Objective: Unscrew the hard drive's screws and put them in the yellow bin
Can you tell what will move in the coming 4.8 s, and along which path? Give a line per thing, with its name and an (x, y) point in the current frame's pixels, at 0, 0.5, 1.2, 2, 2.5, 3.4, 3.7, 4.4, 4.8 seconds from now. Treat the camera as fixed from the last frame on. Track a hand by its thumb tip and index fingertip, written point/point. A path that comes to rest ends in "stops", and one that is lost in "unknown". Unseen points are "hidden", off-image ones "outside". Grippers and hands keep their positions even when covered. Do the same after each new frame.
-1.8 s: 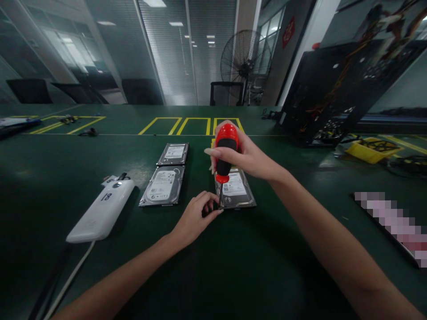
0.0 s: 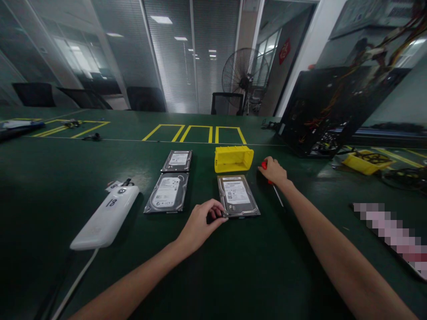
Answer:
right hand: (261, 167)/(267, 161) (243, 164)/(242, 164) (229, 166)/(228, 163) (230, 167)/(230, 166) (246, 170)/(245, 170) (247, 176)/(245, 175) stops

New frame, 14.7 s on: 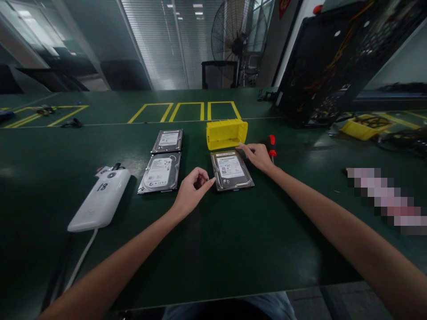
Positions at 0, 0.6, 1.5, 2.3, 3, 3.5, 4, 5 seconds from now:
red and black screwdriver: (272, 151) (272, 151) (246, 98) stops
left hand: (213, 180)/(209, 181) (237, 156)/(235, 144) (238, 155)/(239, 147) (238, 155)/(237, 150) (238, 156)/(237, 150) (238, 156)/(235, 147) (236, 156)/(239, 150) (237, 156)/(237, 150)
right hand: (241, 146)/(238, 153) (261, 144)/(276, 136) (240, 99)/(244, 81) (237, 106)/(246, 84) (237, 108)/(245, 87) (236, 107)/(244, 87) (236, 106)/(244, 86) (238, 105)/(246, 84)

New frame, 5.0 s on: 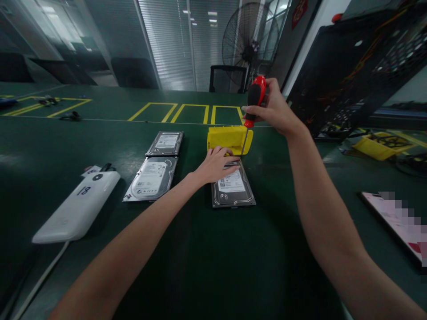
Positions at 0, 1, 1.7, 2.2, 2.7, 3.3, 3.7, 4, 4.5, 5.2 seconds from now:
red and black screwdriver: (252, 108) (250, 109) (250, 109) (249, 109) (247, 109) (246, 110) (249, 110) (253, 111) (251, 111) (256, 115)
right hand: (244, 111)/(256, 89) (242, 113)/(253, 91) (242, 116)/(255, 92) (240, 116)/(254, 92) (239, 117)/(251, 92) (240, 118)/(244, 82) (244, 103)/(249, 85) (244, 97)/(254, 83) (248, 92)/(253, 86) (262, 86)/(256, 92)

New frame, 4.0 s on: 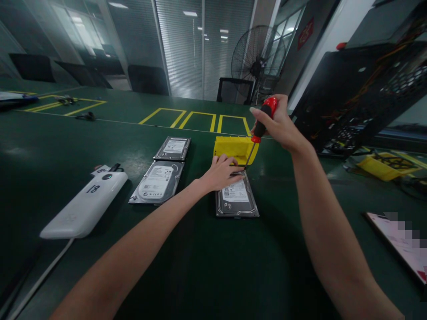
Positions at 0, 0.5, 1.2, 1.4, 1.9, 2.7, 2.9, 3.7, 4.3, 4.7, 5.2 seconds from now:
red and black screwdriver: (260, 125) (259, 126) (264, 130) (264, 134) (261, 131) (260, 131) stops
right hand: (253, 113)/(263, 100) (258, 109)/(262, 103) (271, 105)/(265, 109) (270, 108)/(267, 110) (264, 106)/(263, 110) (252, 109)/(259, 110) (256, 106)/(259, 107) (254, 105)/(263, 105) (253, 108)/(262, 107) (261, 100)/(262, 100) (269, 93)/(261, 103)

